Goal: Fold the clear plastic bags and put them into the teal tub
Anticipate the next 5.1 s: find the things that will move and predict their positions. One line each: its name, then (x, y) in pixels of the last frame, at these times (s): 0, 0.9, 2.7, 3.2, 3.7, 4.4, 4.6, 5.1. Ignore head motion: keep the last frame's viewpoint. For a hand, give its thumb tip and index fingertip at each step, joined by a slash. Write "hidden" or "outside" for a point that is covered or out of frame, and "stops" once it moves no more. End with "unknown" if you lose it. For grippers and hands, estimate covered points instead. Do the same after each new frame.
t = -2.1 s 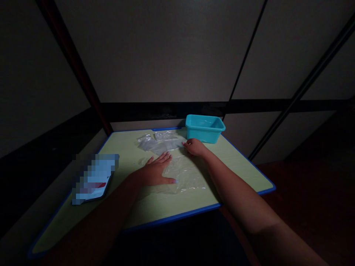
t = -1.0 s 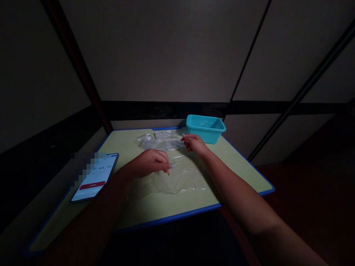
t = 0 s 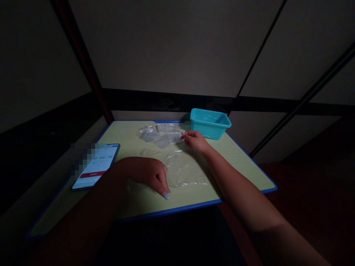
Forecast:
left hand: (166, 196)/(170, 190) (166, 202)/(181, 185) unknown
right hand: (181, 133)/(181, 139) (178, 136)/(178, 143) (179, 137)/(178, 143) (180, 160)/(182, 158) (182, 161)/(183, 159) (182, 159)/(184, 157) (181, 160)/(181, 158) (177, 161)/(179, 158)

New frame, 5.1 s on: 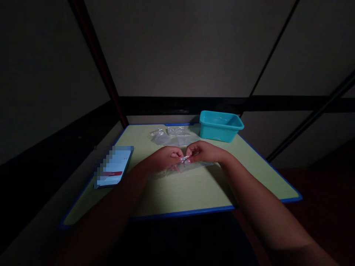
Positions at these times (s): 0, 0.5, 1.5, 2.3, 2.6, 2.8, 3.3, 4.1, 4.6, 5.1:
left hand: (184, 159)/(183, 161) (178, 168)/(177, 167) (175, 168)/(170, 169) (173, 161)/(172, 164) (172, 160)/(172, 162) (173, 160)/(174, 162) (177, 158)/(176, 160) (176, 155)/(175, 158) (175, 156)/(172, 159) (175, 157)/(172, 159)
right hand: (187, 164)/(189, 161) (187, 161)/(190, 160) (203, 158)/(204, 161) (205, 154)/(204, 156) (206, 154)/(202, 154) (207, 154)/(202, 154) (207, 153)/(203, 153) (208, 153)/(204, 153) (206, 153)/(205, 154) unknown

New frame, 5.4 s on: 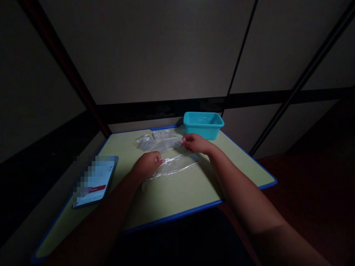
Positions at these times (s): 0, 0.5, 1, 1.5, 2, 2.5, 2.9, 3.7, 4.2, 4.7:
left hand: (163, 161)/(160, 164) (164, 161)/(160, 164) (156, 158)/(149, 158) (153, 175)/(146, 172) (146, 175)/(143, 171) (175, 166)/(174, 151) (194, 186)/(188, 161) (158, 159)/(151, 165) (155, 161)/(148, 168) (157, 159)/(148, 170)
right hand: (181, 143)/(182, 148) (175, 150)/(184, 162) (183, 146)/(189, 157) stops

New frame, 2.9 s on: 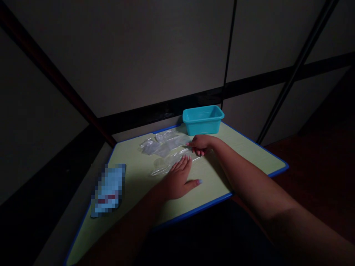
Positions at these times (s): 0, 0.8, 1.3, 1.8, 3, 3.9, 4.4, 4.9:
clear plastic bag: (174, 160) (176, 160) (175, 160) (176, 159) (177, 159) (177, 159) (176, 161) (185, 155)
left hand: (201, 183)/(193, 159) (162, 161)/(157, 168) (160, 163)/(155, 171) (162, 161)/(154, 173) (164, 168)/(154, 180) (187, 179)/(174, 167) (167, 185)/(153, 175) (178, 159)/(173, 147)
right hand: (184, 144)/(193, 154) (185, 145)/(194, 154) (186, 145)/(194, 154) (185, 145)/(194, 154) (185, 145)/(193, 155) (184, 145)/(191, 155) (184, 145)/(192, 153) (183, 138)/(186, 145)

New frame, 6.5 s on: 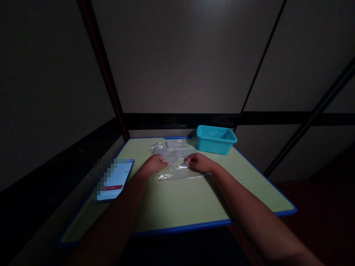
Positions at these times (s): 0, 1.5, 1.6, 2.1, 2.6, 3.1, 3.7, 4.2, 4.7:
clear plastic bag: (177, 171) (176, 171) (180, 170) (186, 170) (184, 169) (191, 168) (189, 171) (183, 170) (183, 170)
left hand: (168, 163)/(165, 164) (167, 158)/(164, 157) (175, 159)/(172, 153) (189, 179)/(186, 164) (185, 171)/(182, 158) (186, 173)/(185, 162) (179, 168)/(178, 156) (140, 141)/(161, 141) (176, 152)/(176, 141)
right hand: (188, 164)/(188, 166) (187, 160)/(185, 157) (189, 158)/(186, 155) (187, 156)/(185, 147) (186, 161)/(187, 151) (193, 144)/(190, 138) (195, 147)/(191, 143) (194, 147)/(190, 145) (194, 151)/(189, 149)

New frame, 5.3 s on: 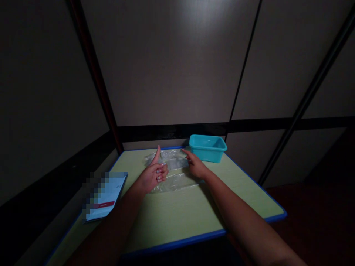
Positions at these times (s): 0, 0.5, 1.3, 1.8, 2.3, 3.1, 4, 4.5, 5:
clear plastic bag: (176, 182) (176, 182) (176, 182) (176, 182) (176, 182) (181, 181) (183, 182) (184, 182) (179, 183)
left hand: (165, 166)/(162, 149) (156, 160)/(163, 148) (157, 159)/(165, 150) (157, 159)/(166, 149) (160, 160)/(170, 152) (176, 173)/(180, 165) (181, 188)/(182, 175) (180, 185)/(180, 174) (167, 168)/(167, 170)
right hand: (190, 164)/(182, 151) (187, 165)/(181, 152) (175, 173)/(174, 156) (178, 165)/(182, 147) (182, 159)/(179, 159) (185, 154)/(187, 166) (187, 171)/(195, 181) (193, 164)/(199, 168) (192, 163)/(196, 166)

